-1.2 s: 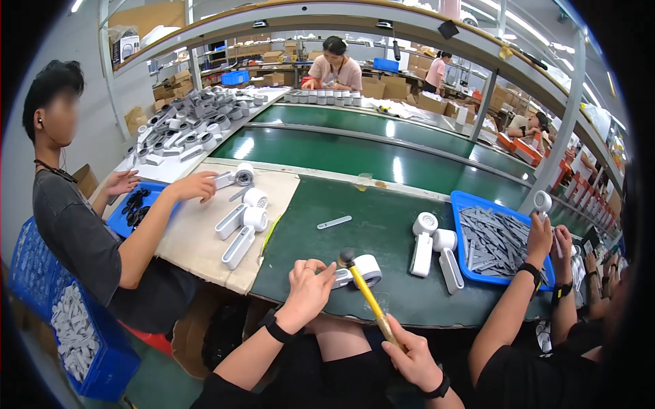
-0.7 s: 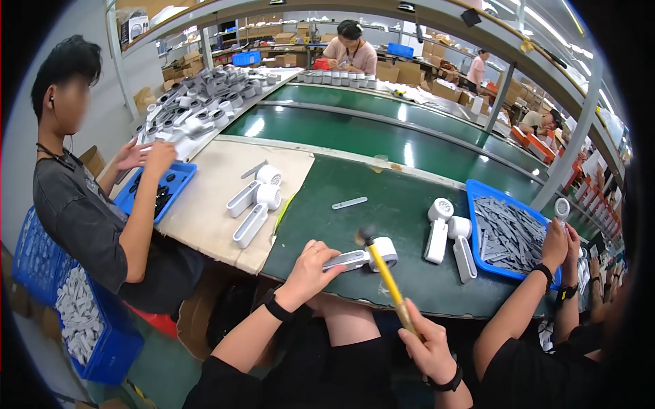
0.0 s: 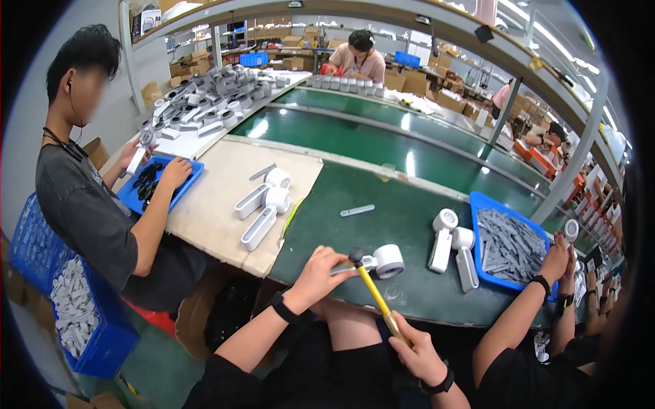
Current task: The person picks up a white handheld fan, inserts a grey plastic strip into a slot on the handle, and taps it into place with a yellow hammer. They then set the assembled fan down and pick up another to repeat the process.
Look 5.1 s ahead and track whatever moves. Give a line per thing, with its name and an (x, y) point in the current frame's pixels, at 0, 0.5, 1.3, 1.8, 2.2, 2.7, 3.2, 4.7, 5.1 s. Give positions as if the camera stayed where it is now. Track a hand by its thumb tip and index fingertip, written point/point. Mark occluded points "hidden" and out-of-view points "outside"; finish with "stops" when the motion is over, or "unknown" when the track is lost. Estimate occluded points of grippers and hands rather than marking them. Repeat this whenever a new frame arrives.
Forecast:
yellow-handled hammer: (377, 296) (375, 300) (373, 291) (360, 295) (358, 288) (374, 292) (379, 297) (360, 294) (362, 300)
white handheld fan: (370, 264) (368, 268) (369, 267) (368, 268) (373, 263) (371, 268) (371, 264) (364, 261) (358, 268)
left hand: (351, 274)/(345, 261) (338, 284)/(333, 271) (342, 284)/(331, 271) (337, 284)/(331, 272) (341, 280)/(331, 267) (341, 284)/(336, 271) (339, 281)/(335, 268) (332, 280)/(324, 268) (325, 286)/(318, 274)
right hand: (393, 342)/(396, 310) (395, 340)/(397, 312) (392, 339)/(393, 315) (390, 342)/(390, 317) (388, 330)/(386, 305) (399, 339)/(400, 312) (405, 339)/(405, 314) (383, 338)/(385, 310) (383, 344)/(387, 319)

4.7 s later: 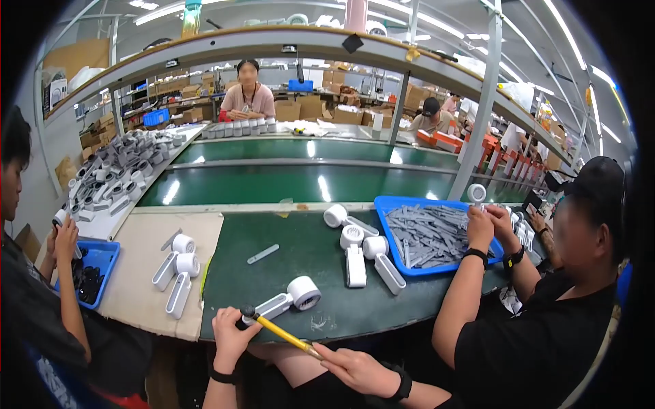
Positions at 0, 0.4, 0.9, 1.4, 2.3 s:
yellow-handled hammer: (285, 335) (287, 340) (281, 344) (467, 248) (287, 344)
right hand: (325, 367)/(315, 342) (326, 373)/(318, 350) (324, 375)/(313, 351) (448, 295)/(456, 267) (327, 378)/(315, 358)

